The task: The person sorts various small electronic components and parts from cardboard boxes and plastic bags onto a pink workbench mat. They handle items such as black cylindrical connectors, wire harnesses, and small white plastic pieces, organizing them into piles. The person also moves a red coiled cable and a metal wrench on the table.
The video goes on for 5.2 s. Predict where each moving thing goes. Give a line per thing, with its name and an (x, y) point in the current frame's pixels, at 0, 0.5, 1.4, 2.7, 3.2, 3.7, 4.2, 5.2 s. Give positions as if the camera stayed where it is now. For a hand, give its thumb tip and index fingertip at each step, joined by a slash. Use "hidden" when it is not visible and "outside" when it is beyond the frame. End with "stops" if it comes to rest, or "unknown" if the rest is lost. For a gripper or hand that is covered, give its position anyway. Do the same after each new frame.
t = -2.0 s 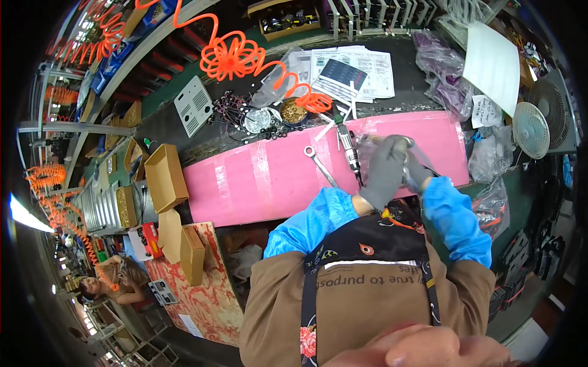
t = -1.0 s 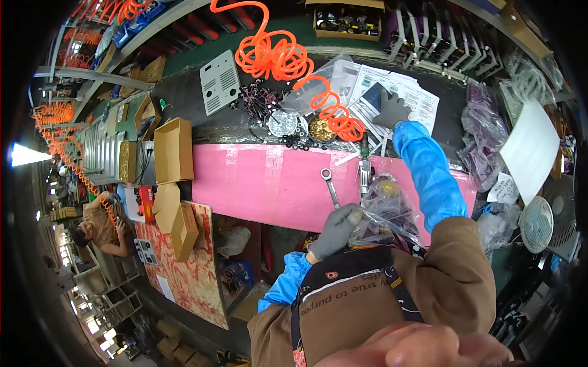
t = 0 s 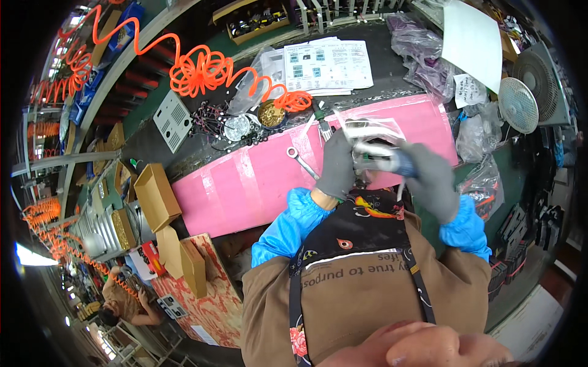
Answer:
clear plastic bag of parts: (372, 151) (372, 158) (356, 154) (393, 125) (388, 121) (394, 124) (391, 122) (399, 122)
dark blue label sheet: (388, 160) (382, 166) (374, 176) hidden hidden hidden hidden hidden
round tin of brass parts: (271, 114) (271, 114) (271, 114) (264, 140) (142, 57) hidden hidden hidden
bundle of wired connectors: (210, 119) (210, 119) (210, 119) (210, 119) (210, 119) (210, 119) (210, 119) (186, 122)
left hand: (355, 126)/(366, 127) (388, 157)/(391, 152) (373, 149)/(380, 149) (255, 147)/(251, 148) (130, 70)/(132, 78) (142, 20)/(148, 23) (223, 138)/(214, 144) (198, 130)/(190, 128)
right hand: (411, 166)/(403, 141) (384, 185)/(383, 181) (381, 168)/(376, 141) (422, 123)/(414, 106) (413, 116)/(404, 103) (417, 127)/(414, 111) (420, 118)/(409, 104) (434, 125)/(442, 124)

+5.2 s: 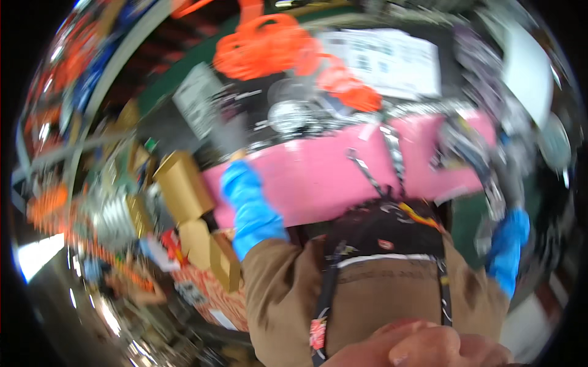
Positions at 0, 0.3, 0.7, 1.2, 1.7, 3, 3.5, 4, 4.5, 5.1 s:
clear plastic bag of parts: (462, 142) (473, 155) (469, 161) (473, 168) (484, 156) (482, 139) (465, 141) (463, 140) (471, 146) (485, 136)
bundle of wired connectors: (227, 106) (232, 111) (431, 155) (490, 157) (506, 214) (471, 153) (456, 166) stops
blue label sheets with white backing: (336, 104) (336, 104) (336, 104) (336, 104) (336, 104) (336, 104) (326, 89) (316, 75) (369, 155) (493, 170)
left hand: (242, 117)/(232, 113) (241, 143)/(221, 110) (433, 190)/(459, 147) (488, 194)/(517, 165) (506, 247)/(532, 226) (493, 171)/(481, 158) (352, 111)/(341, 97) (335, 84)/(334, 81) (324, 172)/(331, 142) (458, 177)/(482, 164)
right hand: (495, 157)/(498, 154) (493, 170)/(490, 162) (467, 140)/(459, 138) (463, 191)/(487, 165) (490, 202)/(496, 182) (507, 132)/(500, 126) (509, 142)/(502, 135) (509, 137)/(502, 129) (501, 134)/(495, 134) (499, 124)/(491, 118)

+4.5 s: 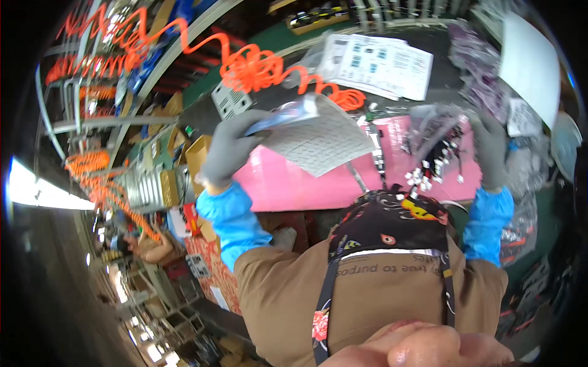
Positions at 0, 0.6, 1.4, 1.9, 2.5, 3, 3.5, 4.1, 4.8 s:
clear plastic bag of parts: (434, 131) (447, 117) (434, 121) (435, 119) (436, 132) (433, 141) (421, 148) stops
blue label sheets with white backing: (308, 131) (454, 152) (426, 122) (431, 129) (437, 136) (431, 146) (418, 149) stops
stack of printed instruction sheets: (379, 66) (379, 66) (379, 66) (379, 66) (382, 66) (379, 52) (411, 77) (417, 75) (413, 42)
left hand: (264, 138)/(270, 118) (414, 161)/(438, 144) (459, 139)/(461, 117) (478, 141)/(473, 126) (378, 86)/(372, 87) (360, 61)/(360, 67) (383, 92)/(384, 86) (401, 87)/(404, 84) (404, 70)/(398, 61)
right hand: (472, 117)/(468, 119) (468, 106)/(461, 102) (472, 112)/(472, 103) (479, 110)/(478, 103) (471, 149)/(482, 124) (459, 159)/(470, 132) (461, 163)/(469, 138) (445, 79)/(436, 76) (462, 60)/(454, 54)

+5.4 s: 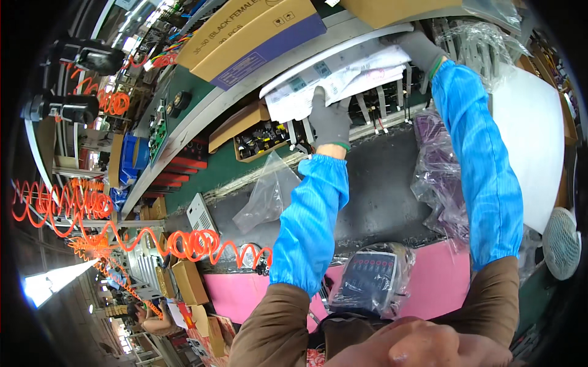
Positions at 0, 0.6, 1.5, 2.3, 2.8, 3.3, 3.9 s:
clear plastic bag of parts: (370, 280) (370, 280) (372, 249) (378, 247) (355, 284) (326, 303) (290, 280)
blue label sheets with white backing: (366, 280) (366, 280) (367, 249) (372, 258) (360, 308) (327, 319) (274, 291)
stack of printed instruction sheets: (335, 75) (364, 73) stops
loose printed instruction sheets: hidden hidden hidden (362, 205) (372, 206) (366, 215) (376, 104)
left hand: (315, 89)/(325, 83) (342, 88)/(370, 94) (345, 286)/(322, 256) (338, 294)/(349, 290) (319, 339)/(328, 335) (292, 346)/(299, 340) (181, 337)/(208, 327)
right hand: (391, 46)/(388, 36) (409, 62)/(412, 43) (420, 265)/(415, 258) (417, 187)/(417, 167) (388, 177)/(385, 151) (396, 189)/(393, 175) (418, 75)/(413, 74)

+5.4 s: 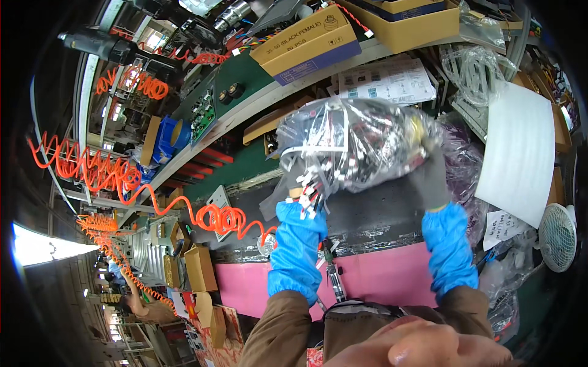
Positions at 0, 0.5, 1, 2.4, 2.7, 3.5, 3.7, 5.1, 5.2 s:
clear plastic bag of parts: (356, 145) (382, 95) (389, 146) (386, 90) (376, 82) (379, 69) (381, 77) (379, 99) (379, 99)
stack of printed instruction sheets: (386, 83) (386, 83) (386, 83) (386, 83) (399, 133) (399, 86) (390, 90) (407, 361) (407, 361)
loose printed instruction sheets: (386, 84) (386, 84) (386, 84) (386, 84) (397, 133) (400, 88) (393, 92) hidden hidden
left hand: (313, 144)/(319, 152) (334, 125)/(336, 133) (359, 160)/(361, 166) (354, 90)/(357, 93) (335, 96)/(336, 91) (353, 82)/(351, 76) (348, 99)/(340, 91) (318, 277)/(314, 267) (337, 269)/(331, 259)
right hand: (423, 146)/(414, 135) (438, 90)/(436, 68) (433, 134)/(422, 128) (436, 97)/(444, 89) (424, 123)/(421, 123) (386, 100)/(391, 96) (380, 90)/(377, 90) (349, 325)/(355, 316) (340, 331)/(347, 322)

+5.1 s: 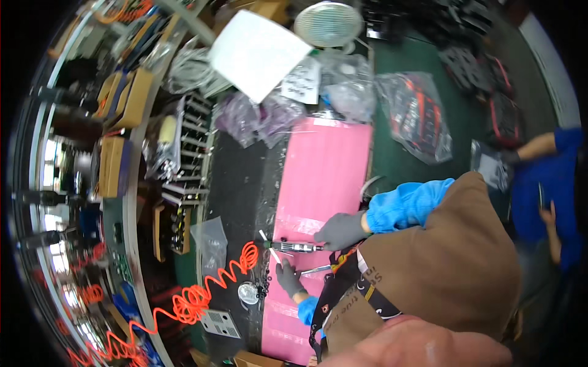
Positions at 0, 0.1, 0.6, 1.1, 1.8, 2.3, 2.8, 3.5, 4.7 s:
silver pneumatic screwdriver: (294, 247) (294, 247) (303, 244) (304, 244) (325, 276) (363, 270) (395, 249) (416, 207) (357, 280)
orange coiled air hose: (193, 305) (193, 305) (193, 305) (193, 305) (223, 257) (270, 258) (307, 256) (307, 215) (279, 289)
left hand: (284, 259)/(280, 260) (288, 241)/(282, 244) (279, 231)/(283, 238) (278, 239)/(281, 236) (283, 248)/(264, 228) (356, 264)/(351, 237) (376, 251)/(375, 223) (390, 201)/(396, 196) (310, 292)/(300, 261)
right hand: (329, 247)/(326, 239) (333, 259)/(328, 249) (369, 268)/(370, 258) (362, 268)/(366, 258) (364, 260)/(362, 246) (352, 270)/(344, 234) (383, 258)/(376, 236) (373, 220)/(372, 196) (355, 266)/(342, 254)

